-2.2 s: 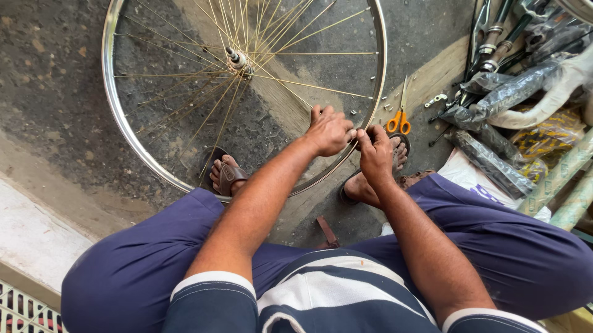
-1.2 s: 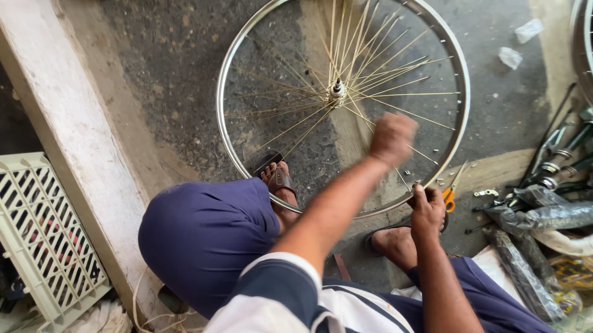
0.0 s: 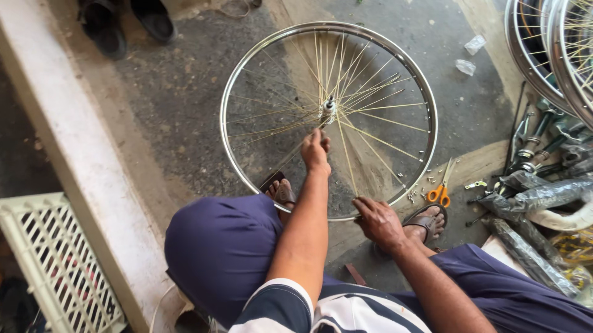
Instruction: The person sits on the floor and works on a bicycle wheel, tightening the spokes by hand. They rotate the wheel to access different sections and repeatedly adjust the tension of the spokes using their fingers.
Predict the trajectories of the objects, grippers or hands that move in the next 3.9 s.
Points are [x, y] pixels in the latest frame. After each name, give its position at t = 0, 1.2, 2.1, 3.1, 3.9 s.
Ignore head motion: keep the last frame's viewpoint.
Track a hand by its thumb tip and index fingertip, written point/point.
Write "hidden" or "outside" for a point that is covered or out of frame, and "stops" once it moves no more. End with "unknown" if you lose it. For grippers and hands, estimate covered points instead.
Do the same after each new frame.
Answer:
silver bicycle wheel with gold spokes: [329, 112] [329, 107] [331, 117] [333, 109] [313, 110]
left hand: [316, 129]/[321, 133] [296, 108]/[296, 103] [306, 150]/[298, 151] [376, 195]/[372, 198] [386, 183]/[386, 185]
right hand: [356, 220]/[354, 200] [355, 218]/[352, 195] [368, 219]/[364, 195] [399, 198]/[399, 194] [398, 184]/[400, 186]

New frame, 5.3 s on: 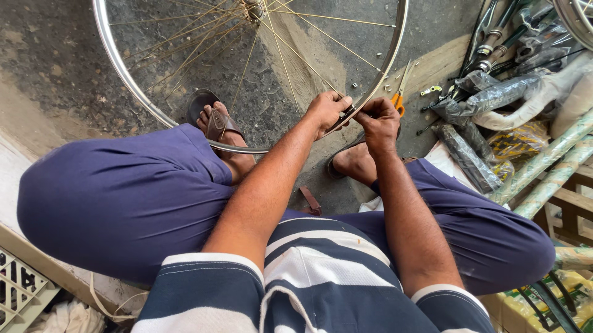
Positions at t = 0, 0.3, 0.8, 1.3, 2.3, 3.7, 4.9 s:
silver bicycle wheel with gold spokes: [254, 9] [255, 10] [254, 9] [257, 8] outside [256, 7] [263, 1]
left hand: [351, 97]/[350, 105] [351, 98]/[351, 106] [351, 97]/[351, 104] [354, 87]/[344, 82] [340, 98]/[355, 105] [354, 109]/[356, 107] [361, 100]/[356, 99]

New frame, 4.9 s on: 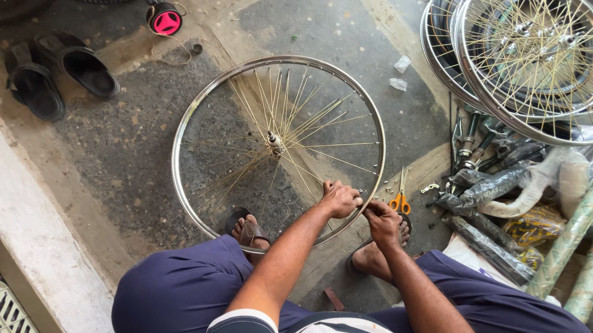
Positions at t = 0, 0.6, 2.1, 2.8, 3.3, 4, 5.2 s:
silver bicycle wheel with gold spokes: [276, 145] [274, 145] [275, 147] [274, 145] [272, 165] [271, 174] [279, 168]
left hand: [361, 200]/[358, 200] [359, 197]/[354, 199] [165, 112]/[164, 111] [171, 112]/[170, 110] [356, 137]/[363, 131] [361, 221]/[357, 223] [359, 218]/[355, 220]
right hand: [365, 208]/[363, 203] [363, 206]/[363, 200] [376, 208]/[377, 215] [372, 204]/[372, 206] [384, 222]/[371, 221] [346, 248]/[362, 220] [346, 243]/[373, 214]

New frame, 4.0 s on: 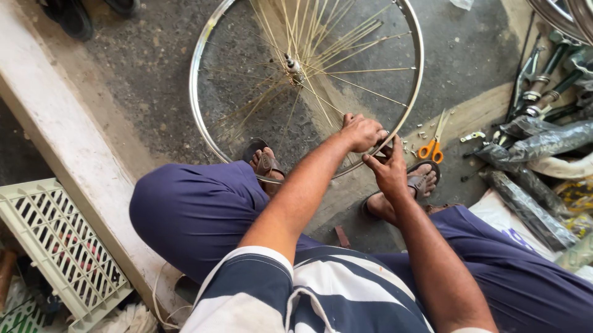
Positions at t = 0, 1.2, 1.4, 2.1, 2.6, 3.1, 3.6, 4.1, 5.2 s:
silver bicycle wheel with gold spokes: [296, 71] [305, 64] [307, 65] [300, 62] [292, 70] stops
left hand: [385, 134]/[380, 137] [383, 130]/[378, 133] [382, 131]/[377, 133] [344, 153]/[341, 153] [363, 144]/[360, 139] [370, 140]/[364, 136] [369, 137]/[364, 133] [370, 136]/[365, 133] [373, 139]/[363, 128]
right hand: [364, 155]/[386, 131] [365, 151]/[399, 126] [365, 152]/[401, 128] [415, 146]/[416, 142] [392, 152]/[392, 150] [387, 157]/[387, 154] [385, 151]/[383, 146] [375, 149]/[386, 148] [375, 149]/[381, 143]

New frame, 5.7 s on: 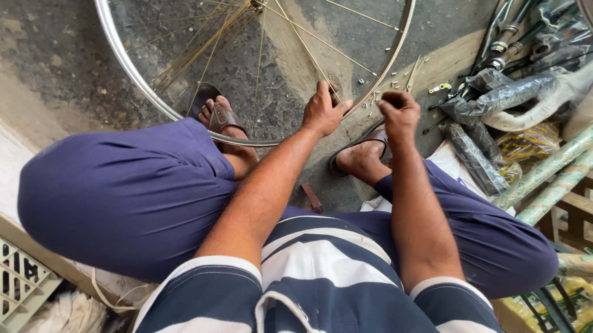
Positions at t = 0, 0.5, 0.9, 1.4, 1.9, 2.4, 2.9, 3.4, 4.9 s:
silver bicycle wheel with gold spokes: [257, 5] outside outside outside outside outside outside outside outside
left hand: [348, 101]/[334, 89] [348, 105]/[335, 90] [355, 102]/[337, 89] [352, 100]/[339, 85] [358, 103]/[341, 86] [324, 63]/[310, 64] [234, 49]/[232, 47] [244, 54]/[243, 53] [229, 25]/[239, 32]
right hand: [379, 102]/[382, 95] [374, 117]/[377, 112] [373, 113]/[375, 111] [376, 97]/[377, 93] [379, 96]/[380, 93] [377, 130]/[375, 126] [328, 145]/[326, 128] [324, 143]/[322, 128] [315, 144]/[313, 130]

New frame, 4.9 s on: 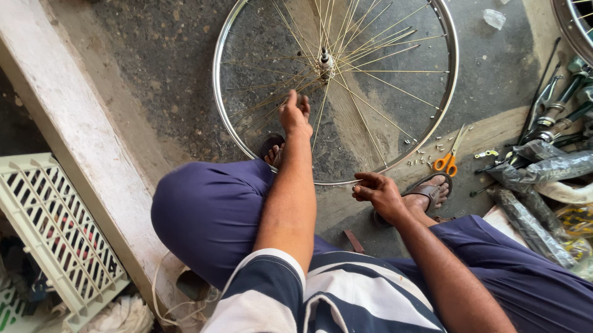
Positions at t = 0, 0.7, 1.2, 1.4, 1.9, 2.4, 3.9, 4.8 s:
left hand: [292, 90]/[298, 95] [273, 83]/[278, 81] [302, 114]/[309, 117] [328, 131]/[324, 140] [363, 155]/[359, 155] [360, 171]/[354, 171] [385, 155]/[383, 162] [385, 159]/[375, 163]
right hand: [357, 188]/[355, 176] [359, 192]/[357, 180] [362, 186]/[361, 175] [367, 185]/[366, 173] [366, 185]/[366, 175] [375, 191]/[373, 186] [384, 167]/[394, 168] [382, 168]/[390, 170]

